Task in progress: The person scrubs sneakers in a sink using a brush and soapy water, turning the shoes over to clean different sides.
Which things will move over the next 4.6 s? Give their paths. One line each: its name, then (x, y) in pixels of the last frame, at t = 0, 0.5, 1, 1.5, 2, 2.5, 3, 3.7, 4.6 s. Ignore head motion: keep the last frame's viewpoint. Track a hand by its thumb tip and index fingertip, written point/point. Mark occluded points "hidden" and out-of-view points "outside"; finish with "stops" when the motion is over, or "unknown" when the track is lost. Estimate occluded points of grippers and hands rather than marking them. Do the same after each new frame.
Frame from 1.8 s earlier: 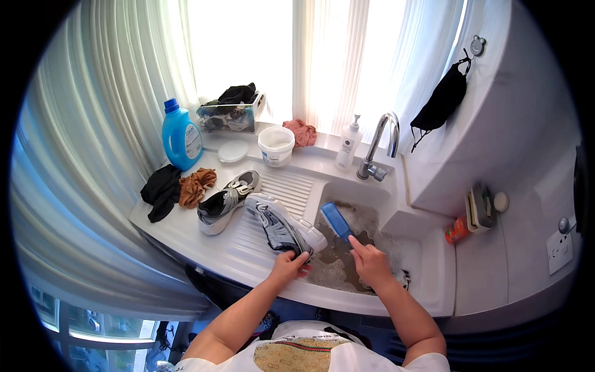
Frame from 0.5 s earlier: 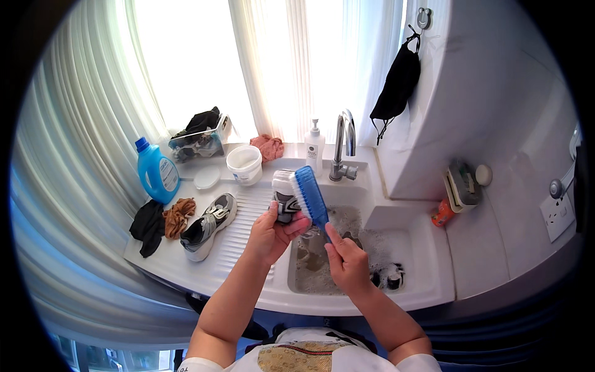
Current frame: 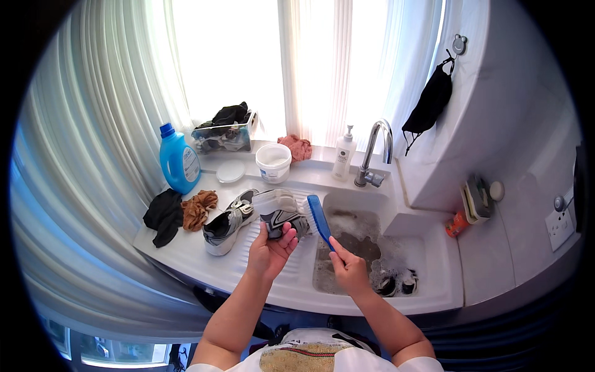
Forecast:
grey and white sneaker: (281, 214) (275, 225) (275, 234) (282, 240) (280, 239) (284, 235) (276, 239) (284, 237) (287, 220)
blue scrub brush: (322, 224) (284, 224) (314, 231) (301, 236) (322, 230) (295, 240) (307, 243) (335, 240) (336, 233)
left hand: (260, 221)/(280, 218) (251, 216)/(270, 228) (246, 235)/(270, 240) (255, 246)/(278, 249) (247, 246)/(274, 248) (255, 240)/(280, 245) (246, 244)/(271, 248) (255, 244)/(278, 248) (274, 206)/(279, 222)
right hand: (330, 254)/(330, 235) (308, 257)/(305, 238) (320, 261)/(317, 245) (320, 268)/(316, 249) (327, 261)/(325, 244) (319, 274)/(316, 255) (320, 275)/(315, 256) (340, 260)/(339, 246) (347, 263)/(348, 246)

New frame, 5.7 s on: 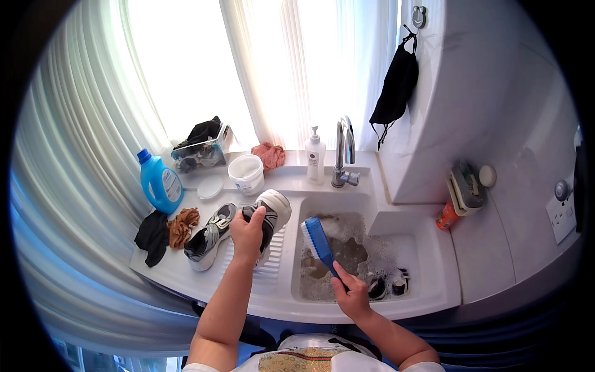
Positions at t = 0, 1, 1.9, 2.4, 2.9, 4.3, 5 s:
grey and white sneaker: (267, 219) (273, 229) (273, 233) (272, 226) (266, 225) (269, 228) (286, 237)
blue scrub brush: (322, 248) (317, 251) (319, 242) (305, 247) (304, 229) (315, 232) (303, 223)
left hand: (266, 209)/(264, 214) (294, 221)/(289, 221) (297, 229)/(289, 227) (283, 218)/(274, 213) (268, 222)/(262, 214) (233, 217)/(241, 210) (260, 225)/(269, 220)
right hand: (330, 279)/(331, 262) (323, 278)/(328, 260) (318, 272)/(322, 253) (305, 283)/(308, 263) (300, 260)/(303, 243) (324, 265)/(325, 247) (319, 264)/(319, 244)

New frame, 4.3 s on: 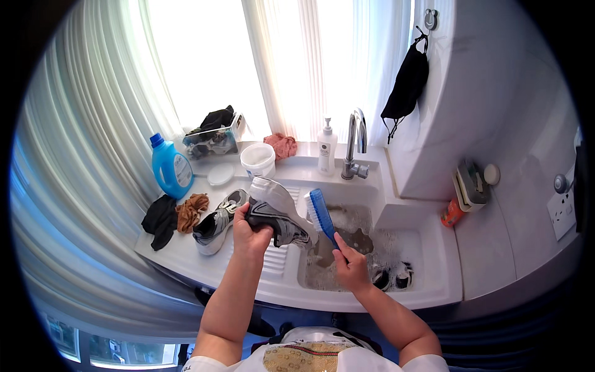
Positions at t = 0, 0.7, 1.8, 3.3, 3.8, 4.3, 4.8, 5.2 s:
grey and white sneaker: (280, 214) (297, 224) (293, 196) (282, 227) (284, 221) (286, 225) (280, 226) (285, 228)
blue scrub brush: (324, 219) (314, 210) (312, 237) (310, 262) (314, 258) (329, 241) (314, 246) (285, 253)
left hand: (246, 202)/(254, 196) (271, 210)/(280, 206) (269, 193)/(287, 188) (302, 260)/(303, 248) (298, 254)/(294, 242) (296, 249)/(284, 243) (288, 251)/(256, 226) (282, 251)/(255, 231)
right hand: (332, 253)/(333, 235) (327, 251)/(329, 230) (329, 263)/(325, 246) (325, 284)/(322, 267) (333, 285)/(327, 267) (343, 265)/(342, 251) (329, 272)/(327, 256) (309, 276)/(302, 261)

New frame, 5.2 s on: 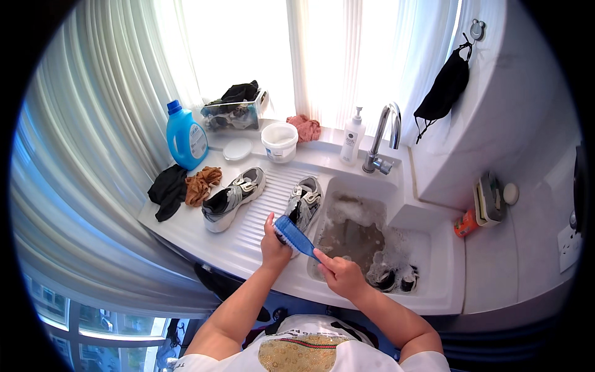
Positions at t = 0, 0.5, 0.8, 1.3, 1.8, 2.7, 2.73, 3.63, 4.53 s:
blue scrub brush: (298, 239) (298, 222) (312, 239) (304, 226) (305, 227) (307, 235) (303, 232) (304, 234) (331, 219)
left hand: (294, 235)/(268, 211) (295, 234)/(270, 211) (298, 234)/(271, 214) (295, 234)/(283, 222) (295, 233)/(285, 223) (297, 239)/(281, 223) (296, 239)/(281, 223) (297, 245)/(280, 226) (280, 198)/(267, 206)
right hand: (320, 265)/(315, 249) (328, 252)/(315, 234) (335, 265)/(328, 248) (324, 253)/(318, 236) (325, 252)/(320, 236) (330, 255)/(321, 241) (326, 252)/(318, 239) (334, 254)/(326, 239) (345, 247)/(344, 231)

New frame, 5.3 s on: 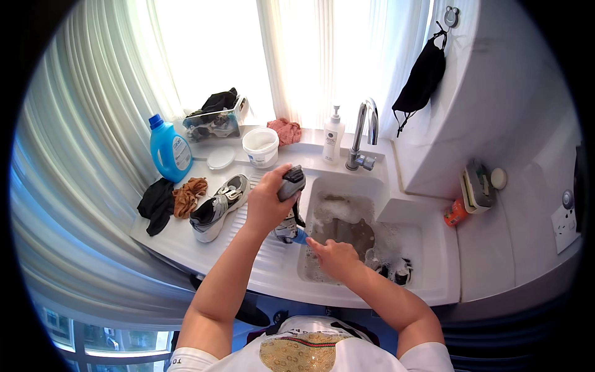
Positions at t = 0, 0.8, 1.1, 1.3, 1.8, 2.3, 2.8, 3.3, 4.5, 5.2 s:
grey and white sneaker: (290, 205) (285, 204) (287, 205) (290, 205) (277, 200) (261, 199) (273, 204) (283, 201) (268, 199) (260, 200)
blue scrub brush: (302, 238) (301, 242) (301, 243) (300, 242) (303, 244) (300, 234) (313, 239) (311, 230) (322, 234) (315, 239)
left hand: (295, 192)/(286, 166) (285, 192)/(281, 171) (288, 196)/(288, 176) (301, 204)/(306, 185) (271, 190)/(267, 170) (244, 181)/(230, 172) (263, 189)/(251, 175) (274, 183)/(266, 166) (254, 180)/(241, 169) (244, 183)/(230, 174)
right hand: (320, 254)/(310, 240) (320, 259)/(309, 244) (319, 261)/(310, 245) (315, 258)/(306, 244) (320, 261)/(314, 247) (321, 251)/(313, 238) (340, 259)/(327, 244) (341, 245)/(323, 234) (340, 258)/(336, 243) (340, 261)/(334, 246)

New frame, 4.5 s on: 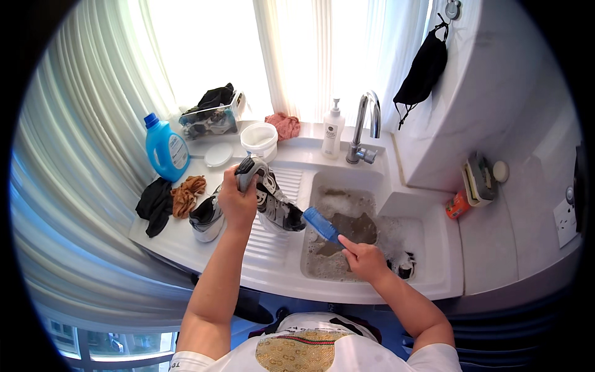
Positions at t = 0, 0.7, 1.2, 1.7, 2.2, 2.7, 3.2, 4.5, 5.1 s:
grey and white sneaker: (269, 195) (261, 197) (283, 199) (259, 194) (250, 198) (271, 200) (275, 212) (272, 226) (272, 226)
blue scrub brush: (324, 230) (318, 235) (314, 232) (293, 224) (287, 230) (292, 221) (311, 238) (318, 226) (312, 229)
left hand: (254, 176)/(240, 166) (244, 180)/(229, 171) (270, 185)/(258, 167) (242, 180)/(224, 173) (232, 185)/(213, 182) (262, 186)/(238, 177) (271, 178)/(255, 167) (277, 226)/(271, 232) (252, 199)/(265, 204)
right hand: (343, 254)/(339, 239) (343, 257)/(338, 241) (336, 244)/(327, 233) (308, 254)/(305, 236) (305, 251)/(298, 235) (309, 248)/(304, 230) (333, 264)/(329, 245) (330, 254)/(329, 238) (328, 256)/(327, 241)

